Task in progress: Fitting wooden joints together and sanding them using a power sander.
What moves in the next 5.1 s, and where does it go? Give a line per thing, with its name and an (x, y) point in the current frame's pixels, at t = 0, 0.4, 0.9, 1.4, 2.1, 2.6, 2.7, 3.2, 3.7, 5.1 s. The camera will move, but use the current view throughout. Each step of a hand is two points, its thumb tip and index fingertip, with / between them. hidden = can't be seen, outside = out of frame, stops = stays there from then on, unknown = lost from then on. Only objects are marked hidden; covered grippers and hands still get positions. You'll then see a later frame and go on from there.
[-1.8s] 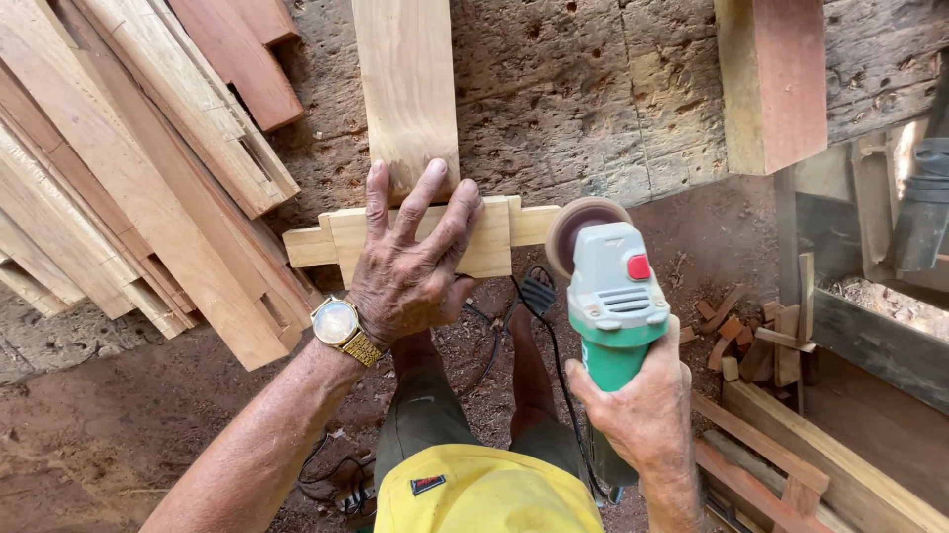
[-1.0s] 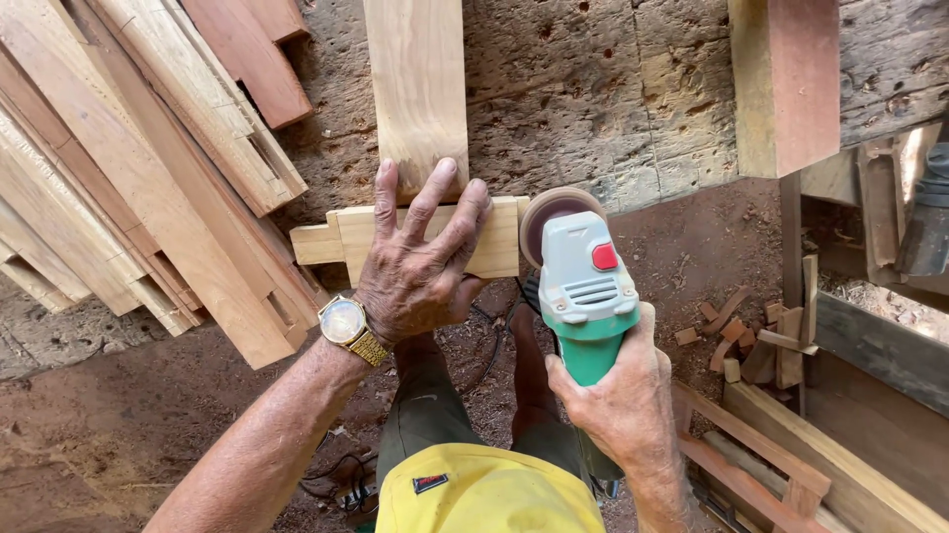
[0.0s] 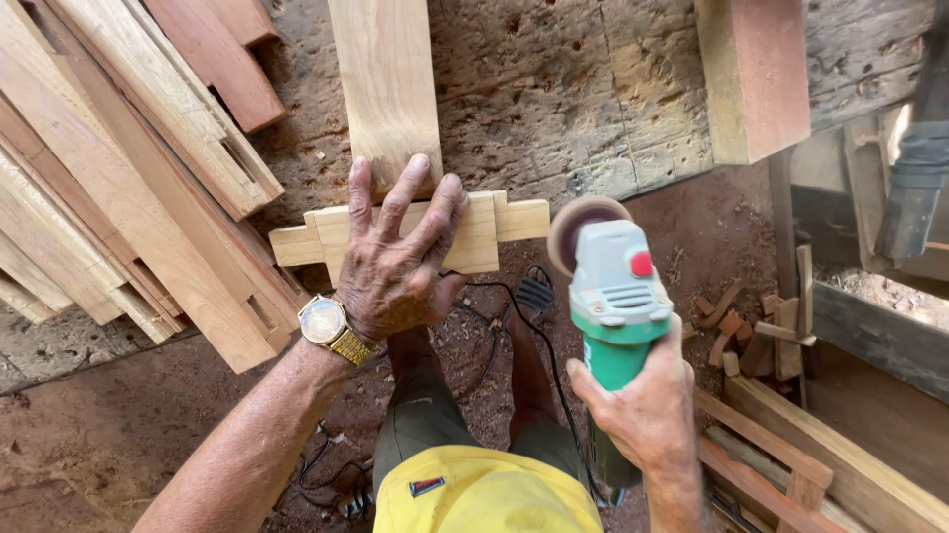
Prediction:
green angle grinder with sanding disc: (618, 341) (617, 311) (642, 397) (715, 406) (687, 328) (663, 286) (654, 283) (623, 281) stops
short pale wood piece with tenons at both ends: (409, 235) (410, 235) (402, 236) (580, 188) (472, 214) (467, 223) (465, 221) (467, 217) (467, 213) (458, 215)
left hand: (453, 266)/(466, 197) (464, 261)/(469, 195) (464, 238)/(484, 174) (628, 156)/(540, 113) (399, 252)/(356, 275) (513, 236)/(502, 170) (516, 234)/(502, 169) (493, 235)/(503, 164) (497, 231)/(504, 163) (502, 221)/(500, 164)
right hand: (575, 368)/(639, 311) (574, 341)/(627, 270) (592, 424)/(645, 364) (665, 435)/(724, 382) (642, 359)/(698, 294) (617, 317)/(674, 267) (609, 317)/(665, 268) (589, 313)/(637, 262) (592, 318)/(641, 267) (584, 317)/(634, 269)

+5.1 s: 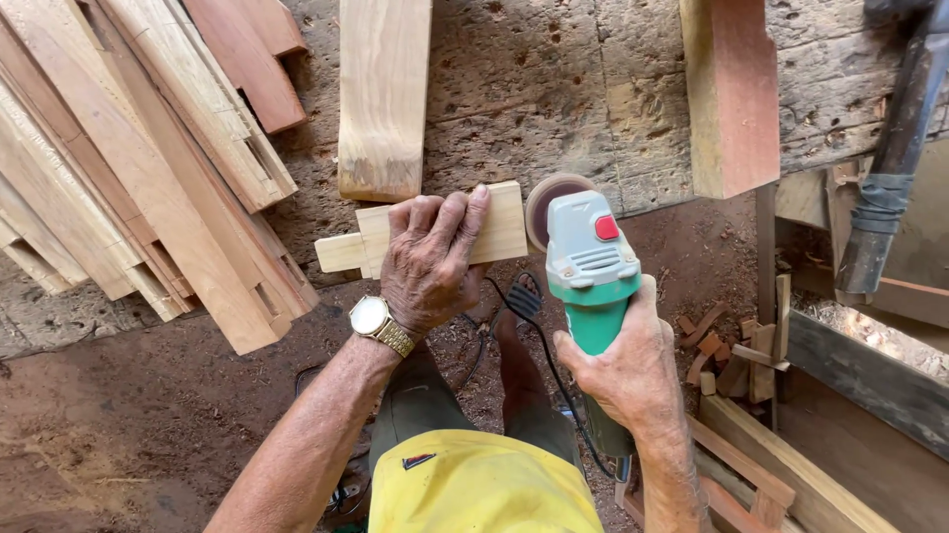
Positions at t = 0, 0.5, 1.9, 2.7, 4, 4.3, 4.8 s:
green angle grinder with sanding disc: (595, 308) (640, 322) (602, 322) (589, 303) (636, 323) (607, 315) (634, 307)
right hand: (558, 339)/(611, 298) (595, 348)/(662, 294) (567, 350)/(620, 307) (553, 329)/(607, 290) (593, 351)/(656, 306) (569, 347)/(626, 300) (586, 336)/(652, 292)

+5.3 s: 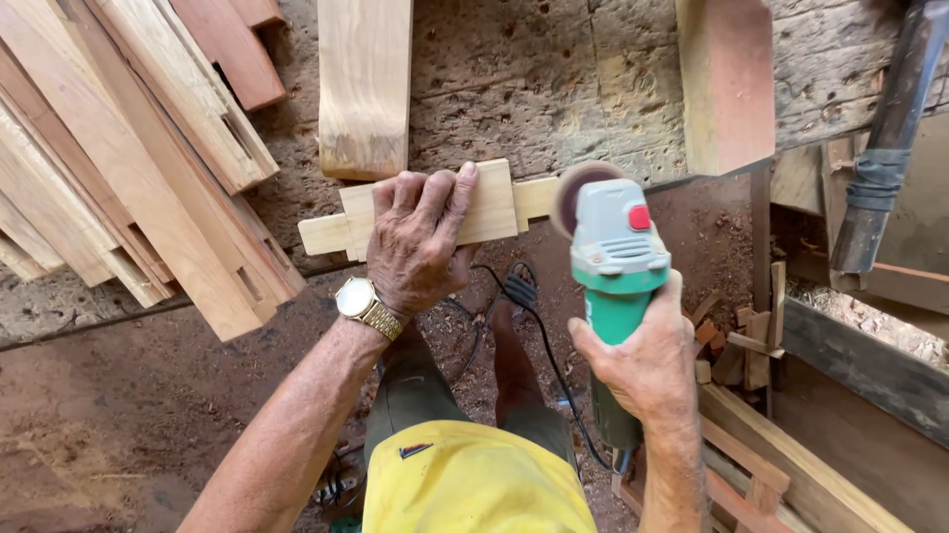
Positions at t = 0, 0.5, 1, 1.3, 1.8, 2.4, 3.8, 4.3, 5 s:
green angle grinder with sanding disc: (618, 296) (584, 279) (643, 325) (622, 321) (620, 362) (668, 379) outside outside outside
short pale wood piece with tenons at both ends: (430, 210) (430, 215) (432, 214) (447, 216) (446, 215) (389, 280) hidden (427, 230) (441, 238)
left hand: (480, 224)/(475, 162) (480, 226)/(473, 169) (462, 235)/(476, 167) (476, 241)/(497, 175) (477, 236)/(493, 170) (533, 402)/(413, 290) (62, 445)/(38, 444) (47, 376)/(20, 380) outside
right hand: (580, 328)/(639, 284) (551, 314)/(603, 262) (598, 354)/(635, 304) (581, 350)/(615, 301) (574, 394)/(611, 340) (628, 395)/(646, 336) (290, 283)/(280, 247) (475, 259)/(447, 213) outside

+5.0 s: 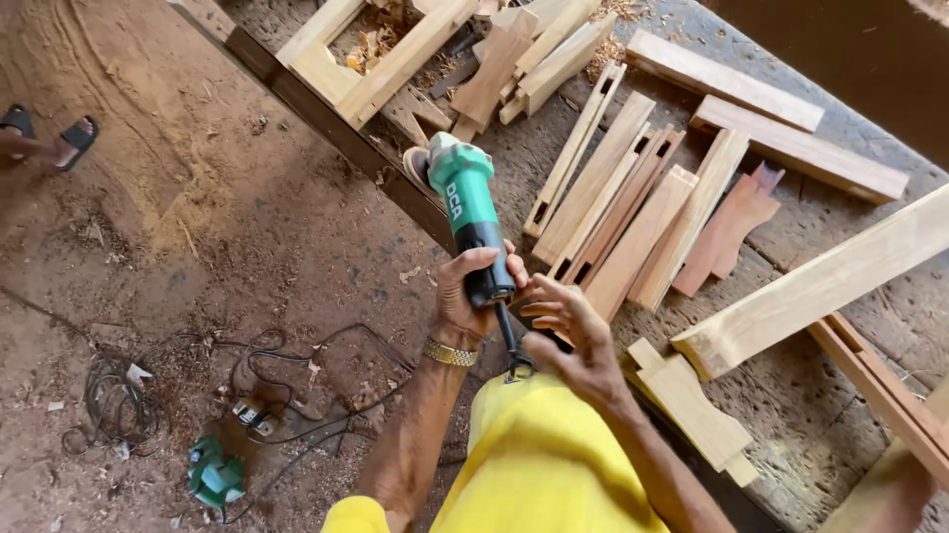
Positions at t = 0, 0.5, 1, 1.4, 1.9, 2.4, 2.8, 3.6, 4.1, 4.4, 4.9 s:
green angle grinder with sanding disc: (467, 204) (473, 185) (460, 170) (467, 159) (460, 120) (450, 124) (486, 170) (492, 165) (485, 173) (485, 170) (488, 165)
short pale wood piece with tenons at both ends: (692, 412) (692, 412) (692, 412) (692, 412) (692, 412) (692, 412) (699, 402) (802, 435) (946, 362) (938, 346) (818, 329)
left hand: (492, 247)/(506, 243) (499, 220)/(507, 221) (489, 231)/(495, 230) (489, 223)/(487, 227) (493, 163)/(497, 163) (487, 156)/(495, 162) (479, 229)/(470, 222) (491, 211)/(459, 193) (475, 222)/(436, 191) (466, 223)/(431, 200) (926, 399)/(943, 308)
right hand: (523, 342)/(539, 275) (491, 279)/(509, 238) (479, 284)/(490, 240) (567, 296)/(583, 264) (494, 226)/(511, 203) (485, 229)/(483, 198) (682, 336)/(716, 337) (804, 444)/(864, 425) outside outside (910, 359)/(944, 344)

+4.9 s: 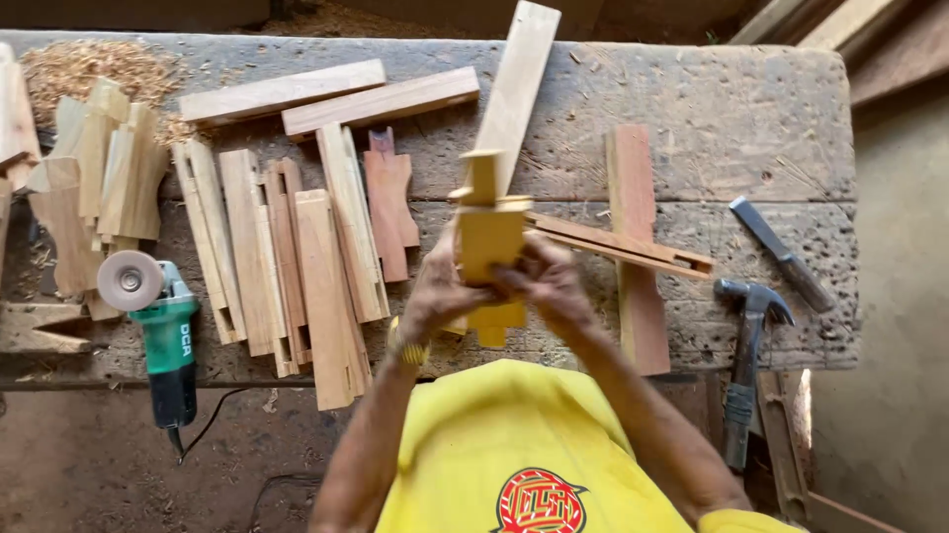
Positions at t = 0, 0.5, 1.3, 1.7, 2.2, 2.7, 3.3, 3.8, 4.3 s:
short pale wood piece with tenons at both ends: (489, 249) (441, 202) (523, 196) (530, 211) (531, 215) (530, 226) (559, 233) (557, 231) (570, 209)
reddish wooden rail with groove and mortises: (611, 244) (596, 251) (596, 267) (595, 266) (594, 271) (591, 263) (607, 261) stops
left hand: (529, 276)/(496, 201) (473, 221)/(480, 212) (548, 221)/(519, 189) (541, 237)/(519, 209) (544, 238)/(534, 211) (543, 255)/(532, 230) (576, 213)/(554, 228) (538, 210)/(526, 227) (538, 211)/(526, 231)
right hand: (487, 268)/(497, 238) (567, 258)/(577, 235) (548, 272)/(567, 253) (545, 268)/(570, 258) (533, 271)/(575, 269) (531, 265)/(571, 253) (538, 243)/(553, 253) (530, 263)/(542, 249) (532, 267)/(544, 248)

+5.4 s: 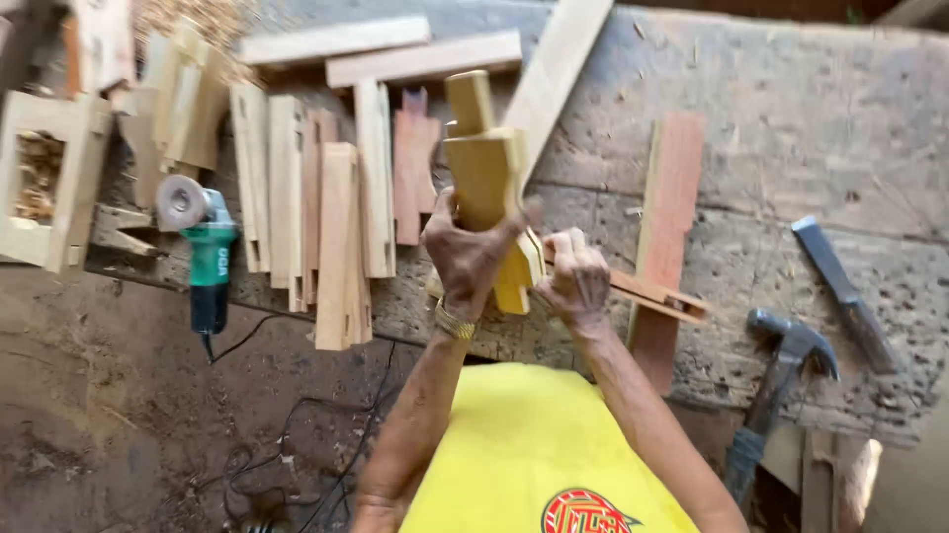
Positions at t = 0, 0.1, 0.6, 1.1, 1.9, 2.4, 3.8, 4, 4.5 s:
short pale wood piece with tenons at both ends: (489, 192) (464, 208) (431, 292) (506, 316) (409, 264) (378, 235) (492, 216) (479, 209) (493, 230)
reddish wooden rail with groove and mortises: (605, 277) (594, 284) (566, 290) (566, 290) (565, 291) (573, 284) (587, 266) stops
left hand: (537, 207)/(489, 195) (506, 212)/(442, 206) (413, 280)/(409, 282) (489, 387)/(461, 365) (403, 272)/(393, 245) (373, 226)/(384, 197) (525, 228)/(481, 194) (520, 223)/(476, 191) (535, 239)/(493, 211)
right hand: (530, 261)/(544, 246) (524, 281)/(542, 238) (442, 407)/(461, 359) (546, 327)/(541, 330) (549, 313)/(589, 276) (597, 291)/(591, 289) (523, 259)/(539, 228) (531, 255)/(538, 239) (524, 248)/(528, 238)

